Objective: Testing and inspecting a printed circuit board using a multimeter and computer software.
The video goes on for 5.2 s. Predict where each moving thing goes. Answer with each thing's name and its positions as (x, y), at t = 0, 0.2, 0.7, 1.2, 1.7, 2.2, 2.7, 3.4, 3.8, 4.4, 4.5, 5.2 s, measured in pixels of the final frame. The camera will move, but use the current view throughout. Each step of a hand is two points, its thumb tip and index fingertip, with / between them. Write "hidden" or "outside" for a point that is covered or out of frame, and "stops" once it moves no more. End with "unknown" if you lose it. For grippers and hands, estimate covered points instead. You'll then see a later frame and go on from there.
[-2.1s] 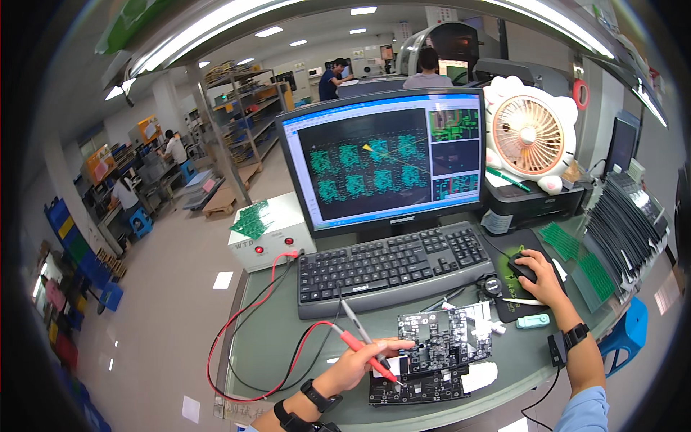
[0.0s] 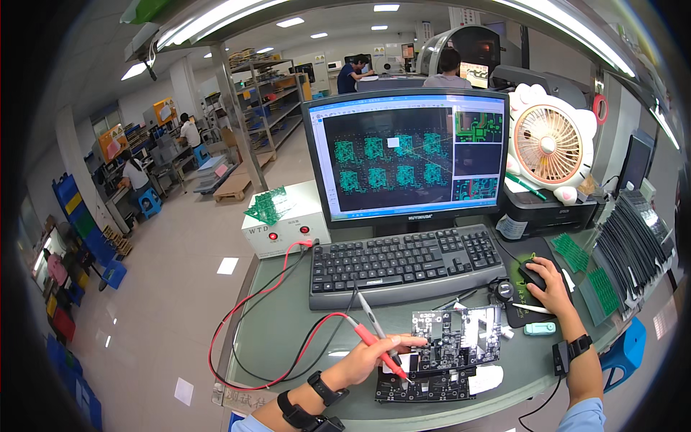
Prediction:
right hand: (531, 289)/(531, 268) (532, 289)/(532, 268) (535, 284)/(534, 265) (534, 286)/(533, 267) (517, 269)/(505, 263) (499, 259)/(485, 255) (502, 257)/(490, 255) (531, 264)/(529, 251) (531, 283)/(529, 264) stops

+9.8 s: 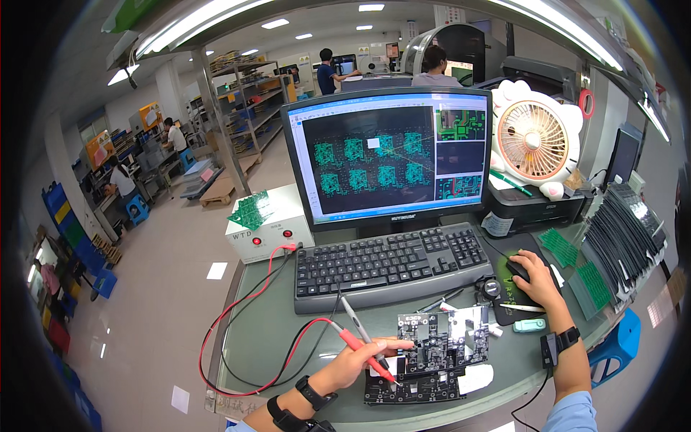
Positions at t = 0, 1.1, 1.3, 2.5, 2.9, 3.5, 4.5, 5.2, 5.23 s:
right hand: (516, 282)/(514, 260) (519, 279)/(516, 262) (518, 281)/(516, 263) (480, 260)/(467, 258) (487, 262)/(473, 263) (516, 273)/(517, 253) (521, 278)/(519, 257) stops

